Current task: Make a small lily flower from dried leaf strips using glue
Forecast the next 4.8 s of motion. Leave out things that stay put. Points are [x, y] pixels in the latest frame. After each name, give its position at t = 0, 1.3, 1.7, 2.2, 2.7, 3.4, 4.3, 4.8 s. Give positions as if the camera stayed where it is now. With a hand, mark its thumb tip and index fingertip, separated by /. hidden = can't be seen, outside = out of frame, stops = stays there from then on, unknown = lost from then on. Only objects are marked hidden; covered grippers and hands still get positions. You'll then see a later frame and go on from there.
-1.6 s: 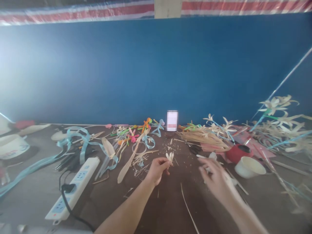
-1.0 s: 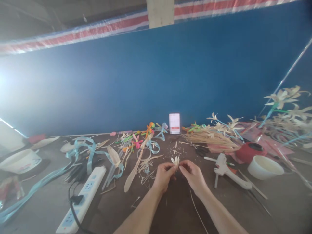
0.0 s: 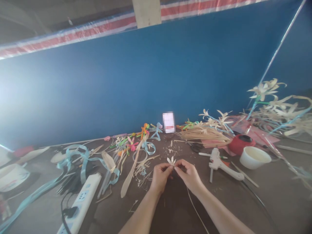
right hand: [177, 167]/[176, 167] [178, 167]/[175, 166] [179, 168]/[176, 167] [178, 168]/[175, 165] [176, 168]/[175, 168] [175, 169]/[176, 173] [192, 166]/[190, 159] [225, 168]/[224, 160]

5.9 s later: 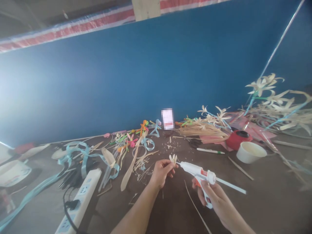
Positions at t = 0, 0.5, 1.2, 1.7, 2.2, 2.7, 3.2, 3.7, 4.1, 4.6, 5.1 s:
right hand: [202, 180]/[194, 182] [200, 180]/[193, 183] [198, 182]/[196, 190] [200, 183]/[202, 198] [198, 186]/[201, 197] [196, 190]/[196, 187] [197, 189]/[195, 183] [196, 189]/[195, 189] stops

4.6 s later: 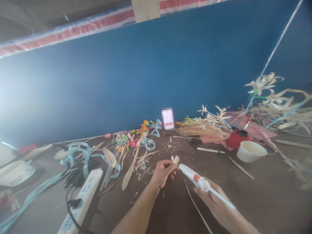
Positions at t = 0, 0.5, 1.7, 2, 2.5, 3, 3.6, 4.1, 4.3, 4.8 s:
small dried-leaf lily flower: [175, 160] [175, 160] [175, 160] [175, 160] [174, 159] [171, 156] [169, 156] stops
white hot glue gun: [196, 178] [196, 178] [196, 178] [196, 178] [203, 179] [218, 161] stops
left hand: [176, 164]/[178, 169] [176, 165]/[178, 169] [176, 165]/[178, 169] [176, 165]/[178, 169] [174, 163]/[175, 166] [172, 161]/[174, 163] [170, 160]/[172, 162] [170, 161]/[172, 162] [170, 161]/[172, 162] [171, 163]/[173, 164]
right hand: [196, 188]/[196, 190] [196, 188]/[195, 188] [197, 189]/[194, 188] [197, 189]/[195, 189] [202, 189]/[201, 186] [226, 167]/[223, 157] [175, 161]/[172, 159] [175, 163]/[171, 160] [175, 163]/[170, 160] [176, 165]/[171, 162]

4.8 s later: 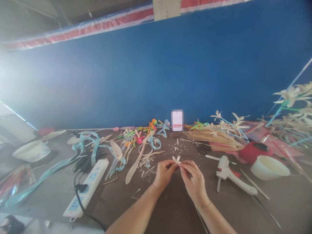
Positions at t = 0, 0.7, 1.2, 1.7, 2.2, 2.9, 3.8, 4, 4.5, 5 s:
small dried-leaf lily flower: [176, 160] [176, 161] [173, 155] [174, 157] [177, 160] [180, 166] [182, 166] [181, 166] [173, 156] [169, 152]
left hand: [178, 164]/[180, 166] [176, 164]/[178, 166] [174, 161]/[177, 162] [176, 162]/[178, 162] [178, 168]/[180, 167] [180, 173]/[183, 173] [182, 171]/[184, 170] [182, 171]/[184, 169] [175, 161]/[176, 161] [173, 157]/[174, 156]
right hand: [183, 168]/[178, 164] [182, 169]/[178, 164] [179, 170]/[178, 161] [179, 167]/[177, 165] [180, 168]/[181, 170] [183, 174]/[183, 174] [182, 171]/[183, 173] [182, 170]/[183, 173] [181, 164]/[180, 167] [183, 144]/[180, 138]

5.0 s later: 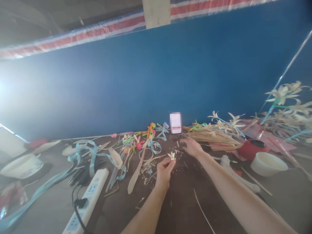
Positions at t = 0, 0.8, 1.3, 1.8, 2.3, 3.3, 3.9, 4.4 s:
small dried-leaf petal: [178, 144] [183, 151] [182, 157] [181, 157] [179, 157] [179, 158] stops
left hand: [176, 161]/[177, 160] [177, 162]/[179, 162] [181, 164]/[182, 163] [178, 163]/[180, 162] stops
right hand: [185, 147]/[181, 140] [184, 148]/[183, 153] [184, 159]/[184, 163] [182, 159]/[181, 162] [180, 161]/[177, 162] stops

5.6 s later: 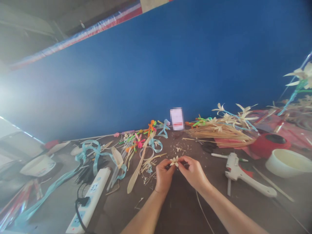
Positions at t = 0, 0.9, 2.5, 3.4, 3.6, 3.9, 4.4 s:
small dried-leaf lily flower: [175, 162] [175, 161] [176, 163] [180, 167] stops
white hot glue gun: [237, 172] [237, 172] [253, 173] [217, 185] [212, 187] [209, 190] [210, 190]
small dried-leaf petal: [177, 159] [177, 158] [177, 160] [182, 165] stops
left hand: [175, 164]/[176, 166] [176, 164]/[176, 169] [179, 169]/[180, 173] [181, 172]/[183, 173] stops
right hand: [180, 163]/[177, 163] [179, 162]/[177, 164] [254, 193]/[243, 183] unknown

